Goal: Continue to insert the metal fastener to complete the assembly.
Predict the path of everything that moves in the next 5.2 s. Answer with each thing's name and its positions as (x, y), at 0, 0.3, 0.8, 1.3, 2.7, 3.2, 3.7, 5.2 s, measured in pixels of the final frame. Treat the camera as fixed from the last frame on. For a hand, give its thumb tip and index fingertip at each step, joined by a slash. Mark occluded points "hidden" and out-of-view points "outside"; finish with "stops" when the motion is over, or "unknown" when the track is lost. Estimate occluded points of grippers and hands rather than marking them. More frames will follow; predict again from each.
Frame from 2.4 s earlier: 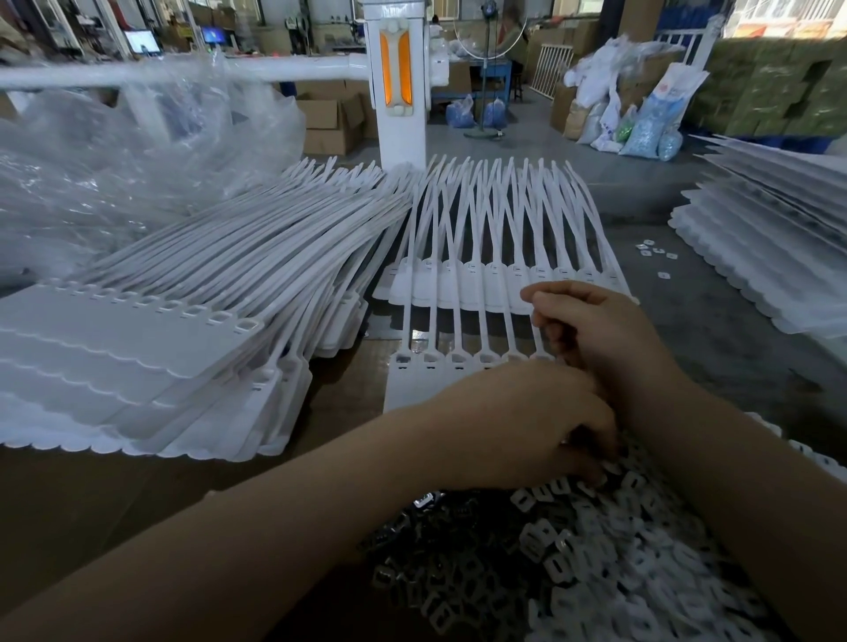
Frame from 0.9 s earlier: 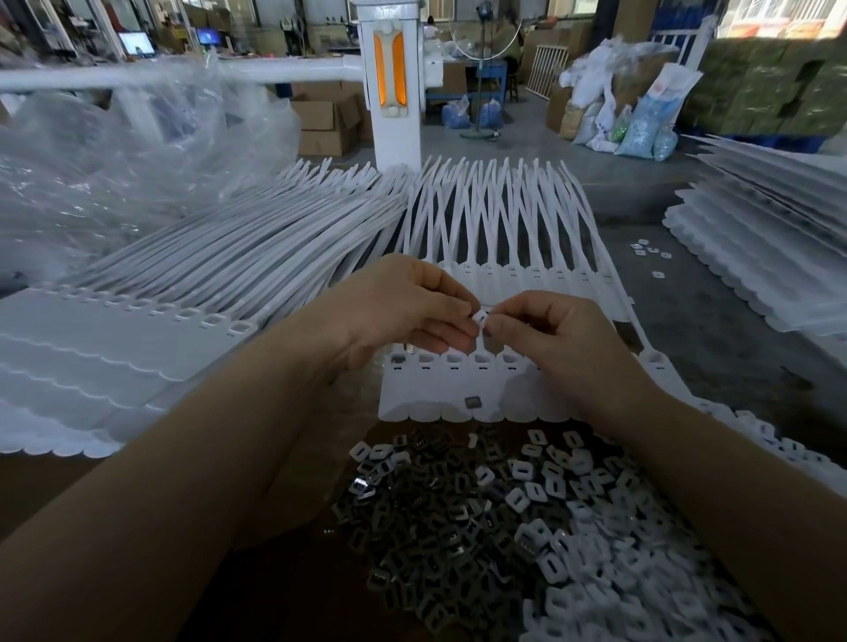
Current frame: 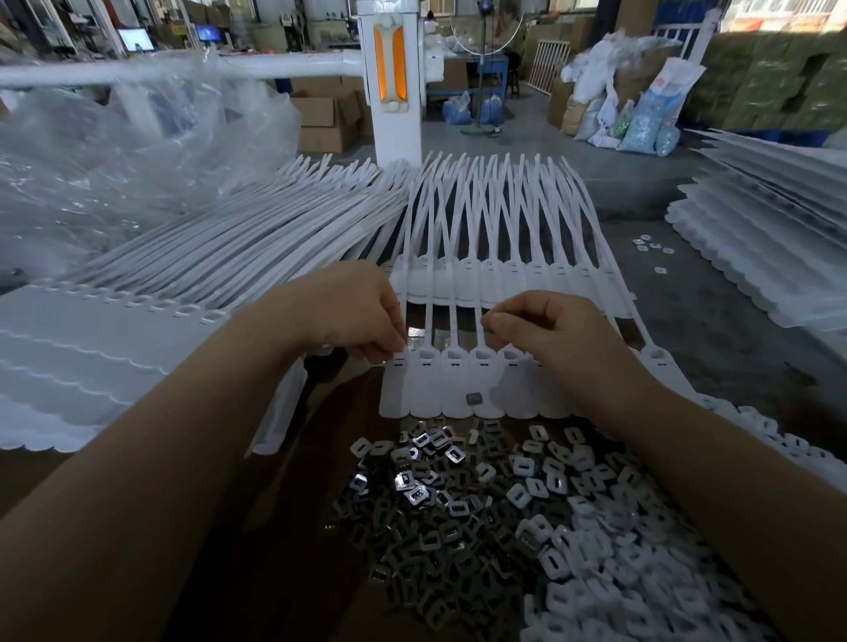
small metal fastener: hidden hidden hidden hidden hidden hidden (482, 323) (429, 348)
left hand: (402, 342)/(403, 345) (400, 344)/(399, 347) (406, 352)/(398, 349) (401, 353)/(396, 351) (516, 454)/(528, 448) (515, 443)/(511, 435) (481, 338)/(479, 332) (431, 340)/(420, 350)

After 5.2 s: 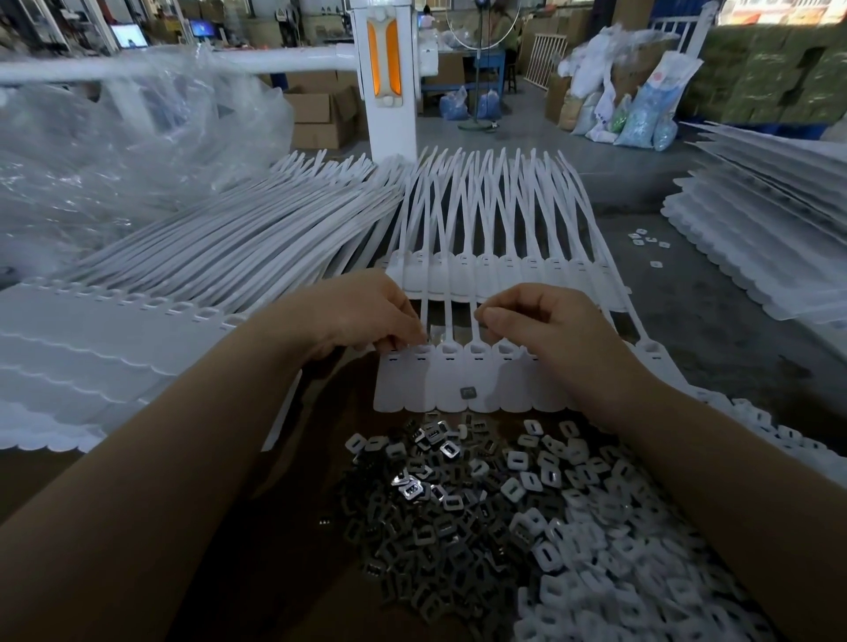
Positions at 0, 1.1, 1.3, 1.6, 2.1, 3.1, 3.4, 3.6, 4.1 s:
left hand: (427, 334)/(415, 344) (409, 345)/(432, 345) (414, 338)/(432, 341) (528, 396)/(541, 400) (545, 440)/(550, 430) (435, 337)/(436, 339) (430, 338)/(428, 340) stops

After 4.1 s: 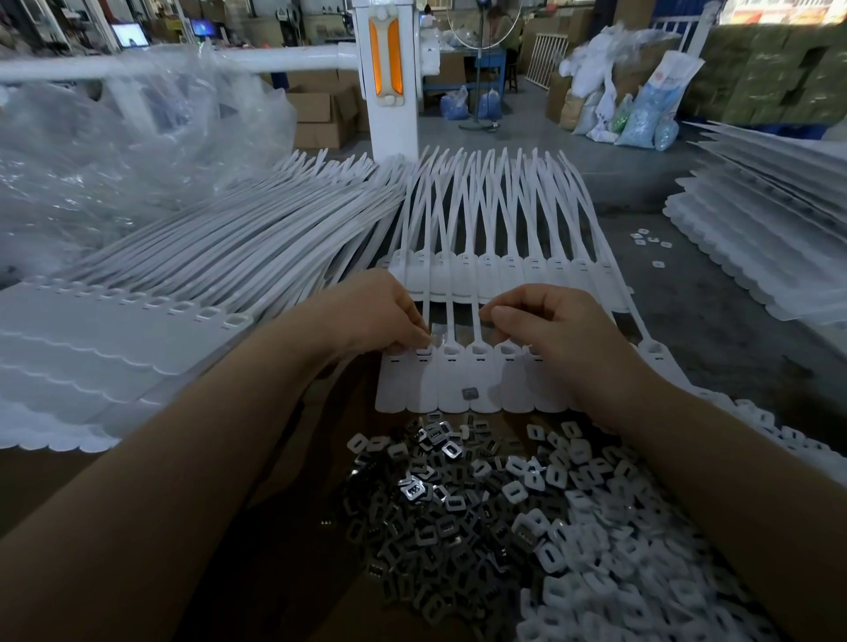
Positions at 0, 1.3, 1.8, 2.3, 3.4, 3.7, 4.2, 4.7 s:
left hand: (429, 338)/(423, 343) (432, 351)/(425, 346) (424, 347)/(420, 344) (472, 381)/(467, 364) (480, 339)/(472, 327) (473, 333)/(468, 320) (472, 331)/(473, 320) (478, 318)/(480, 317)

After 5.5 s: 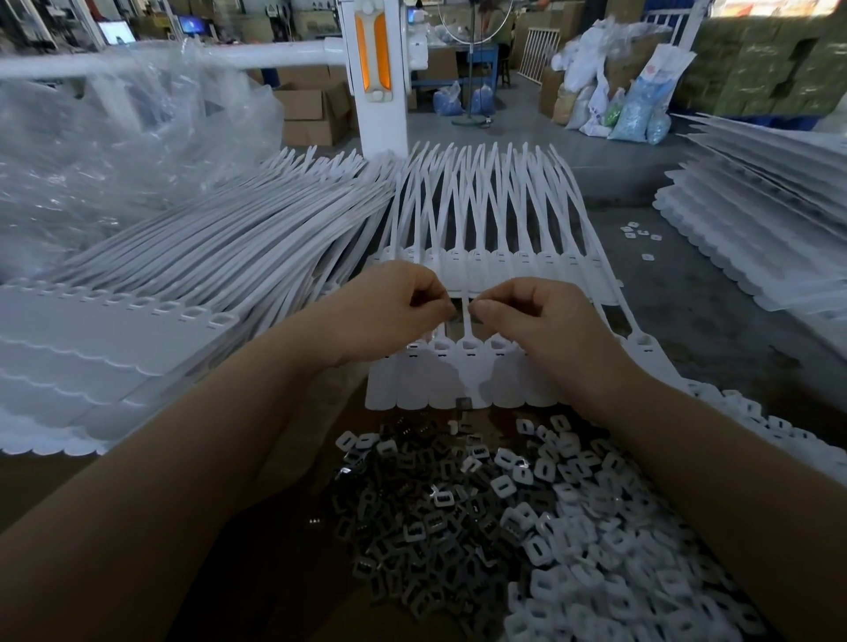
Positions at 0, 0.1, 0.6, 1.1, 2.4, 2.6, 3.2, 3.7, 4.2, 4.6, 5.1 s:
small metal fastener: (453, 312) (441, 334) (441, 339) (440, 345) hidden hidden (441, 344) (441, 344) (441, 344) hidden hidden
white plastic insert: hidden hidden hidden hidden (541, 438) (537, 439) (475, 302) (475, 299) (442, 334) (445, 340) hidden
left hand: (457, 303)/(453, 319) (447, 317)/(441, 327) (445, 328)/(441, 332) (433, 327)/(448, 335) (537, 436)/(554, 430) (535, 433)/(549, 426) (463, 306)/(464, 303) (476, 300)/(468, 308) (445, 328)/(433, 334) (447, 330)/(433, 339) (451, 338)/(434, 337)
right hand: (475, 302)/(468, 305) (474, 304)/(466, 304) (475, 305)/(466, 305) (477, 303)/(466, 303) (493, 295)/(475, 295) (492, 294)/(475, 295) (479, 288)/(472, 313) (476, 296)/(471, 306) (476, 303)/(468, 305) stops

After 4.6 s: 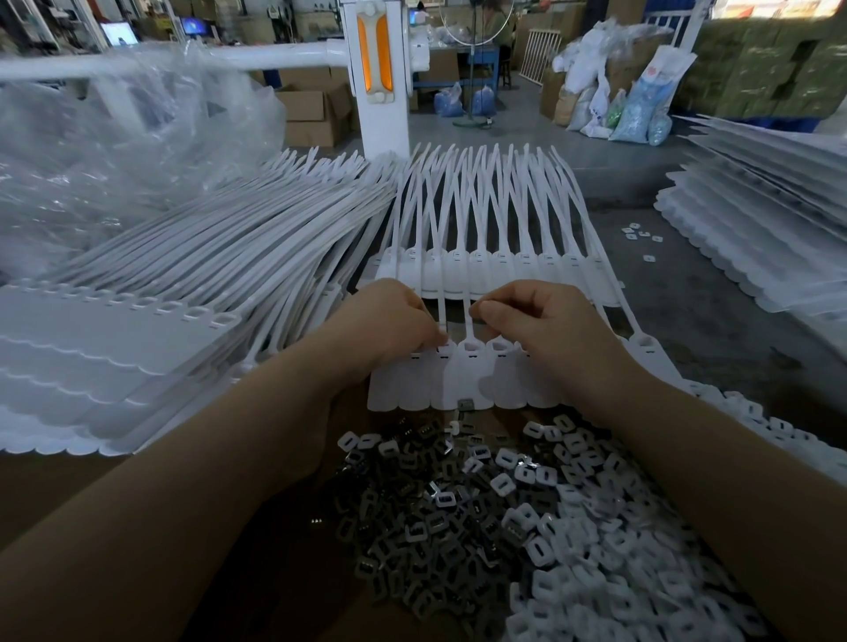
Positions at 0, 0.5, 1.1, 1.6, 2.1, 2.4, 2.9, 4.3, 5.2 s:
small metal fastener: hidden hidden hidden hidden hidden hidden (463, 326) (456, 363) (467, 318)
left hand: (450, 331)/(436, 340) (453, 339)/(437, 337) (454, 340)/(440, 333) (483, 408)/(474, 393) (480, 424)/(474, 416) (478, 411)/(471, 411) (452, 388)/(466, 384) (443, 394)/(450, 382) (459, 362)/(458, 353)
right hand: (480, 304)/(469, 307) (478, 305)/(469, 308) (476, 304)/(469, 308) (484, 300)/(473, 304) (482, 301)/(472, 306) (484, 304)/(472, 308) (465, 325)/(463, 326) (458, 361)/(455, 357) (475, 309)/(468, 322)

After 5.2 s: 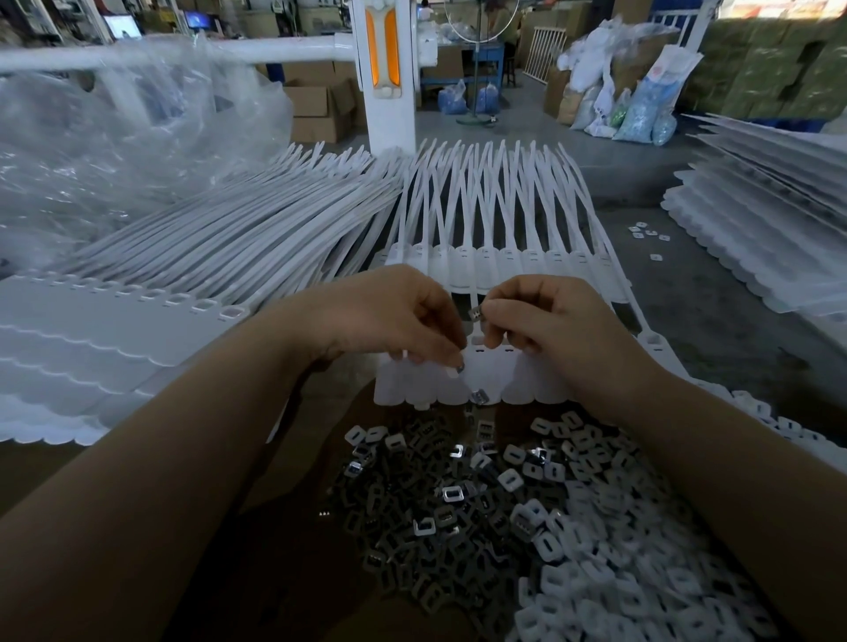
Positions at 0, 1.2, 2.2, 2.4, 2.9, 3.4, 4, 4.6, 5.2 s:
small metal fastener: (480, 397) (480, 397) (480, 397) (480, 397) (476, 397) (481, 350) (485, 296) (495, 289) (507, 339)
small metal fastener: (475, 314) (478, 339) stops
left hand: (466, 358)/(465, 349) (471, 368)/(466, 322) (463, 347)/(457, 334) (457, 336)/(455, 332) (454, 340)/(453, 335) (456, 336)/(455, 333) (480, 296)/(490, 316) (486, 286)/(491, 292) (463, 335)/(463, 327)
right hand: (483, 305)/(476, 317) (482, 320)/(490, 332) (485, 317)/(478, 325) (467, 375)/(469, 369) (469, 405)/(471, 394) (471, 372)/(471, 373) (492, 286)/(487, 289) (498, 278)/(493, 286) (505, 319)/(508, 326)

